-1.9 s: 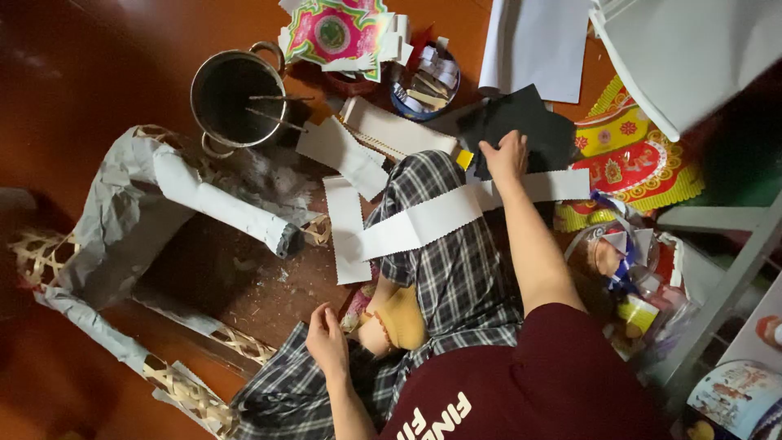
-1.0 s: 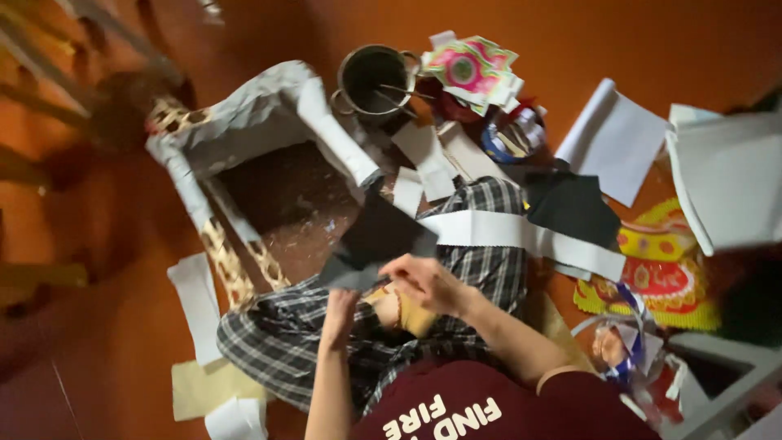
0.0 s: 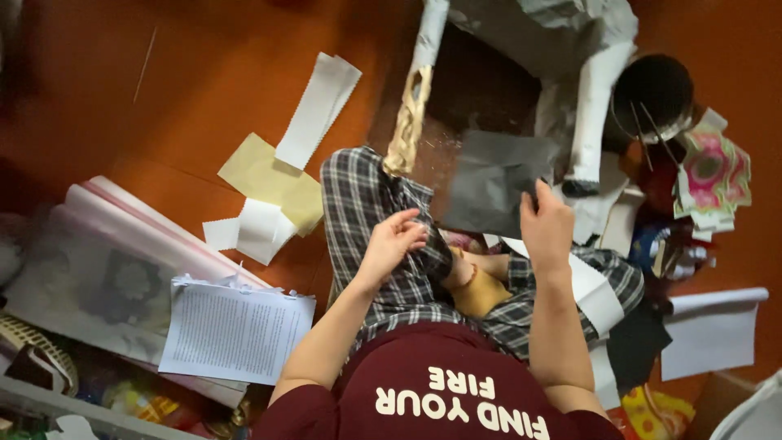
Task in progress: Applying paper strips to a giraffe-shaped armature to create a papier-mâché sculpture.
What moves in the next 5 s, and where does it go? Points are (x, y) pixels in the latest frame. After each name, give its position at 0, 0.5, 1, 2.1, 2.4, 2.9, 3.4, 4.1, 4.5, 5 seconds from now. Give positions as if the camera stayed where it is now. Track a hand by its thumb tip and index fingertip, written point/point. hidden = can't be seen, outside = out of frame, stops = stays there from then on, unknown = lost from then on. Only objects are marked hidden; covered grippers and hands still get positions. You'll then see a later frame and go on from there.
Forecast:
black paper square: (499, 183) (405, 217) (446, 197) (506, 181) (527, 184) (506, 188) (521, 182) (510, 190) (478, 187) (493, 186)
long white serrated paper strip: (593, 291) (593, 291) (593, 291) (593, 291) (593, 291) (593, 291) (593, 291) (593, 291) (628, 304) (738, 299)
left hand: (421, 229)/(416, 211) (372, 207)/(378, 212) (371, 197)/(393, 203) (429, 170)/(404, 140) (443, 175)/(408, 128) (433, 173)/(422, 167) (439, 172)/(430, 154) (401, 147)/(406, 138) (391, 143)/(395, 143) (395, 138)/(398, 128)
right hand: (529, 197)/(532, 181) (406, 260)/(399, 235) (453, 248)/(470, 189) (421, 184)/(426, 177) (442, 180)/(435, 176) (420, 190)/(430, 190) (426, 178)/(438, 162) (518, 234)/(529, 222) (511, 224)/(517, 231) (573, 191)/(565, 193)

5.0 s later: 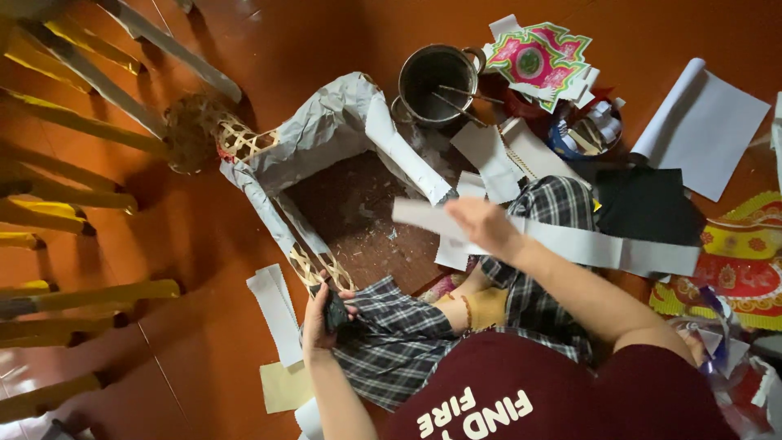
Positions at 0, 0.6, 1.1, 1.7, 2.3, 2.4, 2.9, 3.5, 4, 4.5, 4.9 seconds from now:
black paper square: (334, 310) (325, 298) (314, 313) (311, 304) (194, 400) stops
long white serrated paper strip: (538, 235) (535, 178) (536, 151) (439, 240) (420, 239) (424, 252) (420, 221) (424, 231) (429, 228) (425, 239) (401, 253)
left hand: (321, 284)/(323, 270) (322, 281)/(326, 265) (324, 277)/(332, 262) (332, 255)/(342, 256) (307, 305)/(331, 295) (320, 294)/(326, 296) (326, 294)/(328, 295) (355, 283)/(327, 272) (366, 274)/(338, 267) (346, 272)/(330, 264) (319, 277)/(274, 279)
right hand: (449, 207)/(448, 211) (416, 100)/(418, 95) (437, 127)/(416, 109) (345, 258)/(326, 252) (344, 303)/(316, 298) (355, 313)/(331, 302) (355, 271)/(371, 280) (353, 275)/(365, 281) (365, 272)/(374, 277) (322, 254)/(335, 257) (322, 251)/(321, 254)

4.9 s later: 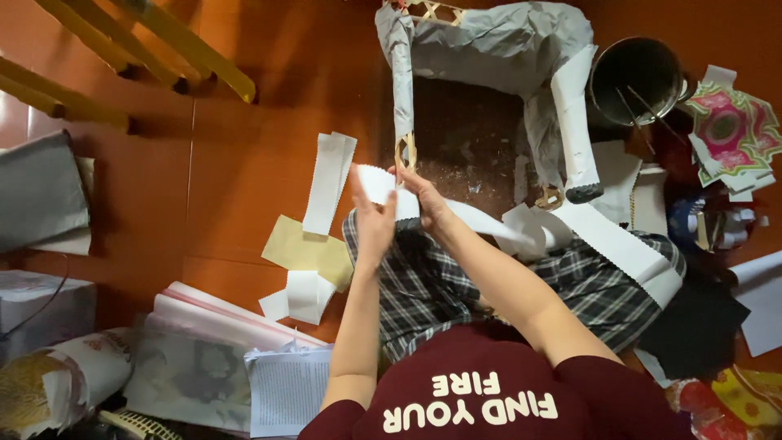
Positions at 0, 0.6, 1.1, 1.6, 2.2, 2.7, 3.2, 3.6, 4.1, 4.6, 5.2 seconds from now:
long white serrated paper strip: (470, 218) (457, 100) (431, 149) (419, 162) (426, 137) (415, 161) (365, 176) (355, 84) (417, 139) (369, 152) (411, 82)
left hand: (394, 189)/(352, 162) (456, 168)/(463, 117) (403, 198)/(378, 178) (411, 213)/(370, 180) (448, 166)/(447, 124) (400, 190)/(371, 166) (407, 197)/(365, 158) (396, 109)/(380, 64) (400, 161)/(370, 134) (416, 186)/(367, 133) (418, 112)/(392, 58)
right hand: (401, 168)/(393, 169) (401, 197)/(414, 189) (407, 192)/(406, 206) (389, 190)/(388, 179) (400, 191)/(417, 180) (409, 185)/(405, 196) (383, 153)/(378, 163) (377, 172)/(391, 139) (402, 155)/(401, 171) (375, 129)/(372, 134) (400, 129)/(395, 132)

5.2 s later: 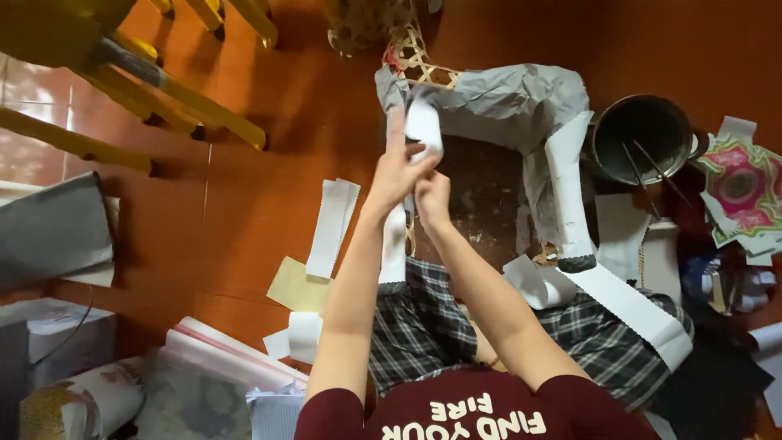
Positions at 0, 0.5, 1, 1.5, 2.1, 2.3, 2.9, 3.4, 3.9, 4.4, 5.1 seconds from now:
giraffe-shaped bamboo and paper armature: (486, 108) (486, 108) (486, 108) (486, 108) (486, 108) (486, 108) (486, 108) (486, 108) (486, 108) (486, 108) (483, 91)
long white serrated paper strip: (422, 132) (395, 173) (391, 178) (383, 203) (383, 208) (392, 209) (410, 193) (407, 200) (401, 194) (396, 194) (398, 200)
thin glue stick: (639, 175) (639, 175) (635, 167) (631, 161) (576, 209) (605, 160) (403, 170) (633, 136) (654, 169) stops
left hand: (428, 159)/(404, 113) (408, 185)/(390, 170) (381, 146)/(349, 119) (395, 134)/(398, 124) (397, 140)/(398, 123) (391, 149)/(392, 124) (395, 162)/(386, 121) (394, 154)/(379, 111) (374, 126)/(376, 108) (408, 151)/(382, 127) (374, 210)/(349, 198)
right hand: (411, 174)/(407, 176) (403, 165)/(395, 172) (402, 125)/(408, 130) (614, 182)/(623, 177) (579, 204)/(569, 203) (607, 185)/(599, 179) (445, 198)/(436, 183) (644, 178)/(645, 171) (401, 165)/(409, 169) (413, 153)/(417, 158) (399, 123)/(393, 127)

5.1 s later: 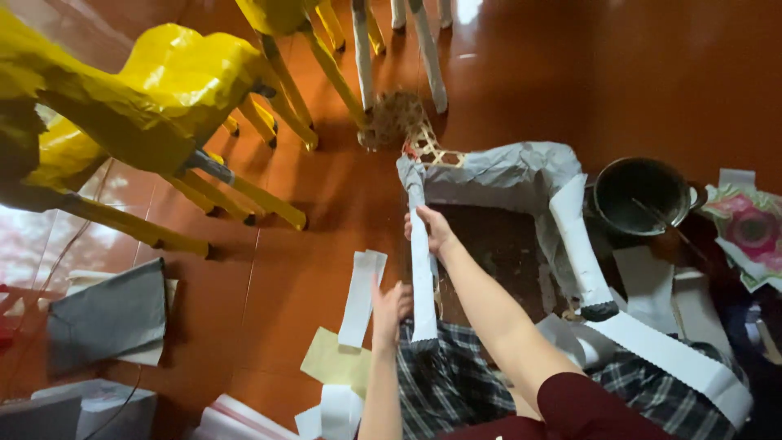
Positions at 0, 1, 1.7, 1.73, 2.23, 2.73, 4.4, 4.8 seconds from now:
giraffe-shaped bamboo and paper armature: (489, 174) (477, 100) (422, 205) (423, 208) (447, 211) stops
long white serrated paper strip: (422, 275) (458, 287) (437, 299) (437, 299) (437, 299) hidden hidden hidden
long white serrated paper strip: (672, 357) (672, 357) (612, 346) (614, 351) (655, 345) stops
black paper square: outside outside outside outside outside outside (647, 365) (523, 356)
left hand: (399, 283)/(375, 273) (401, 263)/(399, 245) (450, 289)/(444, 281) (449, 287)/(443, 279) (396, 296)/(401, 293) (412, 301)/(414, 292) (553, 419)/(554, 364) (477, 373)/(472, 370)
right hand: (418, 205)/(413, 209) (460, 288)/(441, 239) (643, 335)/(646, 334) (666, 349)/(669, 350) (702, 426)/outside outside (626, 398)/(633, 383) (531, 353)/(535, 330)

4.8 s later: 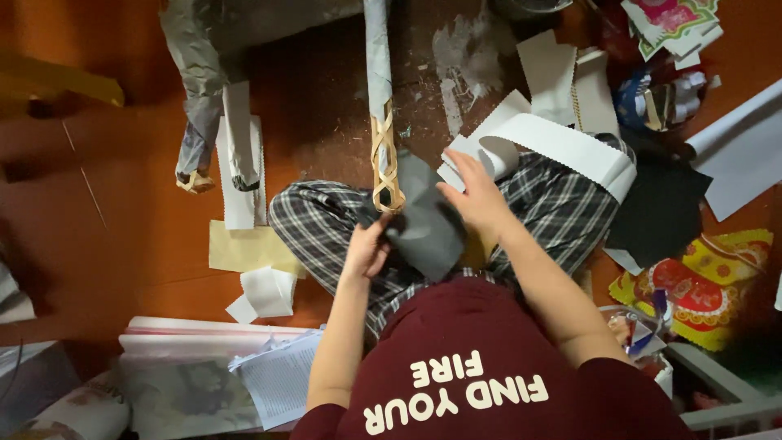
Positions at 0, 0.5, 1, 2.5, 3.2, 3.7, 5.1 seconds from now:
black paper square: (422, 218) (389, 204) (396, 201) (407, 182) (410, 180) (405, 186) (408, 201)
left hand: (388, 217)/(382, 213) (355, 218)/(347, 207) (353, 212)/(366, 211) (407, 162)/(369, 136) (408, 157)/(391, 139) (410, 164)/(393, 139) (384, 139)/(383, 149)
right hand: (436, 191)/(439, 162) (409, 209)/(411, 189) (433, 201)/(437, 180) (398, 149)/(397, 164) (408, 167)/(417, 168) (395, 168)/(400, 150) (456, 133)/(460, 136)

